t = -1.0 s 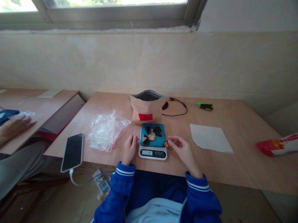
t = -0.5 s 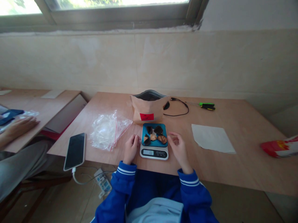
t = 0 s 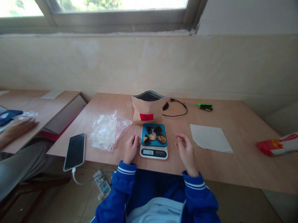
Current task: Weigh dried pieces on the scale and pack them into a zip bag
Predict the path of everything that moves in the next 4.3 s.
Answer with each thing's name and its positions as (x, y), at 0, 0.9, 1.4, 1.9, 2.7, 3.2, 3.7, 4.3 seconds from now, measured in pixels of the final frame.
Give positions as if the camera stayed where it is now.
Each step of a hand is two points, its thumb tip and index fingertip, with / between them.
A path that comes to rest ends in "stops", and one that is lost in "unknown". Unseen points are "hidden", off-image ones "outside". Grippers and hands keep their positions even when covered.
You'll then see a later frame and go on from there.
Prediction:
small dark dried piece: hidden hidden hidden hidden (147, 89) (166, 122) (162, 126) (162, 126)
right hand: (177, 137)/(176, 136) (145, 106)/(144, 107) (132, 105)/(134, 106) unknown

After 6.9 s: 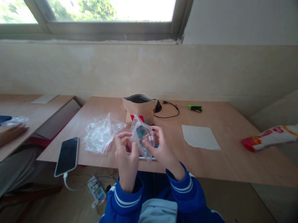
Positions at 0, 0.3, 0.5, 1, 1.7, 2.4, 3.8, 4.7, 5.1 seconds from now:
handful of dried pieces: (151, 135) (151, 135) (151, 135) (151, 135) (154, 135) (167, 121) (142, 135) (127, 133) (128, 135)
handful of dried pieces: (140, 137) (140, 137) (140, 137) (140, 137) (140, 137) (140, 137) (140, 137) (140, 137) (146, 135)
clear zip bag: (142, 138) (139, 135) (140, 136) (128, 134) (131, 135) (138, 136) (144, 137) (120, 134) (122, 135)
left hand: (134, 142)/(131, 136) (131, 134)/(127, 121) (137, 134)/(138, 128) (104, 131)/(110, 131) (108, 131)/(114, 130) (118, 131)/(123, 130) (135, 131)/(138, 129) (96, 135)/(102, 132) (97, 135)/(104, 133)
right hand: (144, 140)/(149, 129) (152, 133)/(146, 133) (148, 134)/(142, 134) (148, 145)/(148, 126) (150, 136)/(147, 133) (169, 112)/(160, 114) (143, 126)/(145, 133) (135, 145)/(142, 126) (143, 138)/(141, 132)

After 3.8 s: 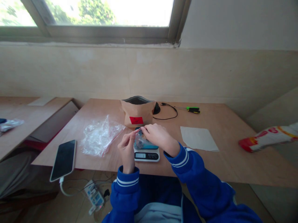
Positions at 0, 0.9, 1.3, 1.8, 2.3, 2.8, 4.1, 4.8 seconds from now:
handful of dried pieces: (141, 138) (126, 135) (127, 137) (131, 140) (146, 138) (143, 142) (153, 149) (153, 155)
handful of dried pieces: (140, 139) (140, 139) (145, 137) (153, 132) (145, 125) (143, 134) (145, 152) (146, 156)
clear zip bag: (143, 139) (119, 136) (121, 137) (128, 137) (144, 136) (143, 140) (148, 145) (149, 149)
left hand: (134, 133)/(137, 131) (95, 137)/(101, 135) (96, 137)/(102, 135) (104, 136)/(111, 134) (129, 131)/(133, 129) (131, 133)/(135, 130) (130, 133)/(134, 135) (138, 134)/(140, 136)
right hand: (142, 128)/(144, 135) (134, 147)/(141, 128) (142, 140)/(140, 134) (147, 133)/(149, 127) (147, 130)/(142, 122) (145, 140)/(136, 136) (164, 137)/(162, 137) (154, 144)/(159, 132)

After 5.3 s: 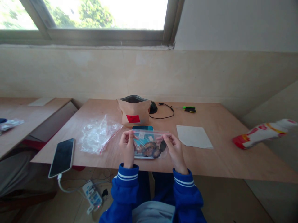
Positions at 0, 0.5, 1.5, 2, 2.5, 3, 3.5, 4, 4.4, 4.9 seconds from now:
handful of dried pieces: (154, 150) (155, 145) (151, 143) (151, 145) (150, 148) (148, 146) (147, 145) (146, 146) (146, 148) (146, 149)
handful of dried pieces: (146, 151) (147, 145) (143, 144) (144, 145) (142, 147) (140, 147) (139, 145) (139, 146) (139, 147) (140, 148)
clear zip bag: (149, 144) (150, 141) (147, 139) (148, 140) (145, 142) (144, 141) (142, 141) (143, 142) (143, 143) (143, 144)
right hand: (164, 135)/(162, 137) (166, 132)/(164, 134) (165, 134)/(161, 133) (165, 135)/(162, 135) (161, 135)/(159, 136) (155, 139)/(155, 138) (155, 139)/(155, 140) (153, 139)/(152, 141) stops

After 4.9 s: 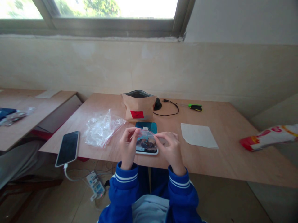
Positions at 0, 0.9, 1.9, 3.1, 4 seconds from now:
handful of dried pieces: (150, 146) (150, 144) (149, 141) (148, 141) (146, 138)
handful of dried pieces: (143, 144) (144, 143) (144, 141) (143, 141) (141, 137)
clear zip bag: (147, 141) (148, 139) (147, 137) (145, 136) (143, 133)
left hand: (139, 130)/(139, 132) (144, 135)/(144, 134) (144, 133)/(144, 133) (142, 131)/(142, 131) (136, 124)/(136, 126)
right hand: (155, 137)/(155, 139) (153, 133)/(152, 134) (151, 133)/(151, 135) (148, 132)/(149, 133) (146, 127)/(146, 130)

